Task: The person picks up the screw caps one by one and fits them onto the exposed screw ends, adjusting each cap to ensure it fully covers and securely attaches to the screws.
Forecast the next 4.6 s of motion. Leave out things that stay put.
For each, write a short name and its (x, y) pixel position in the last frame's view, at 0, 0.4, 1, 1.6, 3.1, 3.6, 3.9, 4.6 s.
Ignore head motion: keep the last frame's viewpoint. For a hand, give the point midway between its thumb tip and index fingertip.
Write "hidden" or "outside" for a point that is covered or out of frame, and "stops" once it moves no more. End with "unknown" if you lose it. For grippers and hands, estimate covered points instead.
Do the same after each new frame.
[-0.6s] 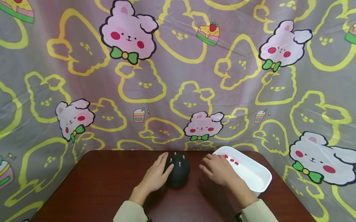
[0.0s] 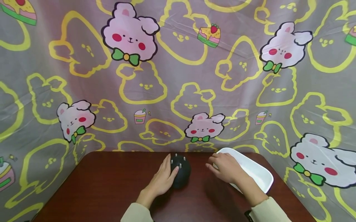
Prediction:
right hand: (208, 166) (215, 159) (224, 155) (230, 156) (239, 165) (237, 166) stops

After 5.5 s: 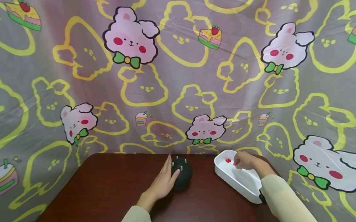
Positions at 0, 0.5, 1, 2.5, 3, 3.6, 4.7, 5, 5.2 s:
small red screw cap: (236, 166) (235, 164) (233, 162) (217, 156) (213, 156) (208, 156) (198, 157) (195, 157) (194, 157)
right hand: (237, 168) (235, 166) (233, 163) (217, 158) (212, 157) (206, 157) (197, 157) (194, 158) (191, 158)

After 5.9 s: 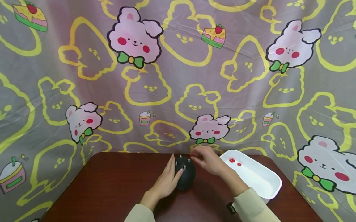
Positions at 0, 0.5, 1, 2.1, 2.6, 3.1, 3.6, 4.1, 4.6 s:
small red screw cap: (192, 157) (189, 158) (185, 159) (178, 161) stops
right hand: (190, 159) (187, 158) (183, 159) (176, 161) (175, 162) (174, 163) (174, 164) stops

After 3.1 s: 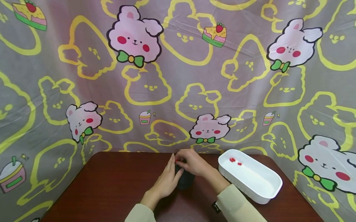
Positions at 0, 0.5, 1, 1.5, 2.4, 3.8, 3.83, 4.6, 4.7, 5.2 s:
right hand: (174, 163) (175, 164) (174, 163) (177, 164) (190, 162) (219, 153) (219, 153) (229, 155) (230, 155) (235, 158)

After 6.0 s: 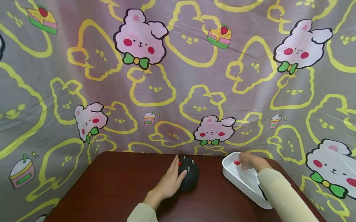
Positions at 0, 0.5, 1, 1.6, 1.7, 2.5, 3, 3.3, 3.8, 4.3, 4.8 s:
small red screw cap: hidden hidden (244, 171) (243, 171) (243, 170) (241, 164) (240, 162) (238, 161) (235, 158) (229, 155) (223, 156)
right hand: (244, 167) (244, 169) (245, 172) (245, 172) (246, 171) (243, 166) (241, 163) (239, 162) (236, 160) (229, 156) (222, 156)

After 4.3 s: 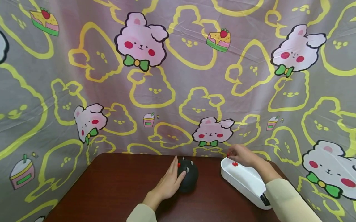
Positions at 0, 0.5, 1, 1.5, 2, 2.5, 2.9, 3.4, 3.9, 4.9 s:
small red screw cap: (228, 156) (222, 156) (217, 156) (211, 155) (206, 156) (202, 155) (199, 156) (195, 156) (192, 156) (187, 157)
right hand: (228, 157) (221, 157) (216, 157) (210, 157) (205, 157) (200, 156) (196, 157) (193, 157) (190, 157) (185, 157)

